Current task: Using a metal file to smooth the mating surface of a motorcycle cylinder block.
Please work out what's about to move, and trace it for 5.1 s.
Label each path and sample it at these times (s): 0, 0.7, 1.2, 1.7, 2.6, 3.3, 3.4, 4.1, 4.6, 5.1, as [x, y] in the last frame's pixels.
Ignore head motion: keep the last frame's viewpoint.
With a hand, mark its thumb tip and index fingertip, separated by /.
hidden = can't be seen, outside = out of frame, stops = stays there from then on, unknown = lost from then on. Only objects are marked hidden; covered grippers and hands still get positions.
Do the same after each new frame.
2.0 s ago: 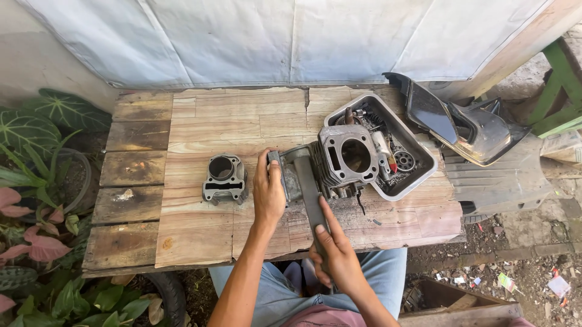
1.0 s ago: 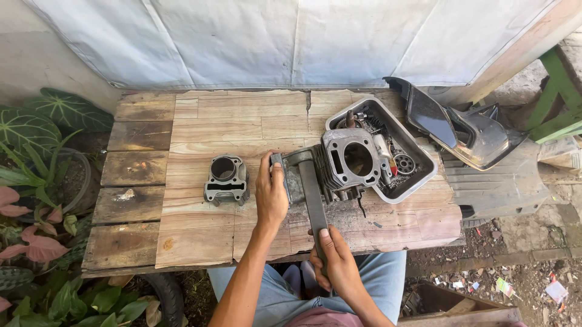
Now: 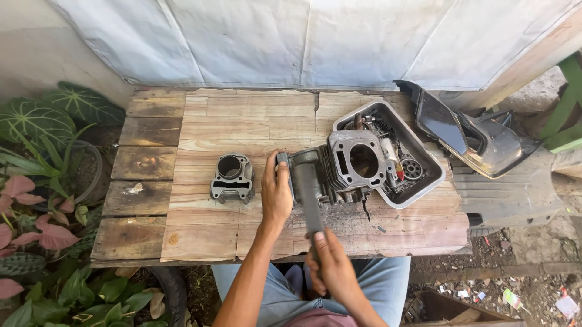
right hand: [319, 235]/[306, 237] [313, 237]/[301, 239] [312, 238]/[298, 237] [318, 240]/[303, 242] [323, 235]/[309, 237] [325, 234]/[311, 235] [318, 238]/[303, 238] [324, 233]/[310, 234] [326, 232]/[318, 238] [328, 232]/[316, 236]

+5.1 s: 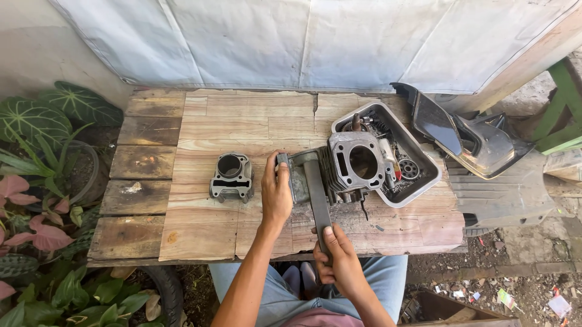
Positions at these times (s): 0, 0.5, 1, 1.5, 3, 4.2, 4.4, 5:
flat metal file: [319, 205] [319, 207] [317, 207] [317, 207] [314, 208] [312, 207] [306, 210] [308, 219]
right hand: [329, 230]/[317, 234] [328, 231]/[313, 233] [326, 231]/[317, 237] [326, 231]/[313, 234] [323, 233]/[308, 233] [321, 232]/[306, 233] [316, 233]/[301, 233] [318, 246]/[306, 245]

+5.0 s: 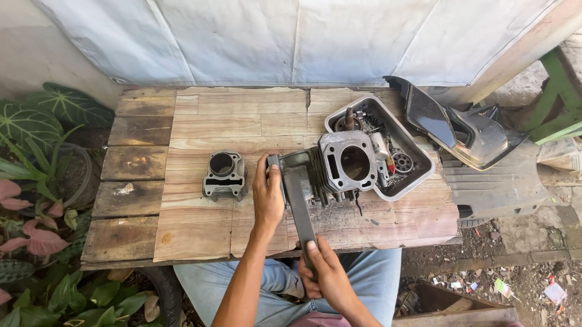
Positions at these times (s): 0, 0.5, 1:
flat metal file: [301, 218] [372, 237] [379, 203]
right hand: [311, 245]/[299, 245] [359, 274]/[361, 260] [373, 237]/[387, 206]

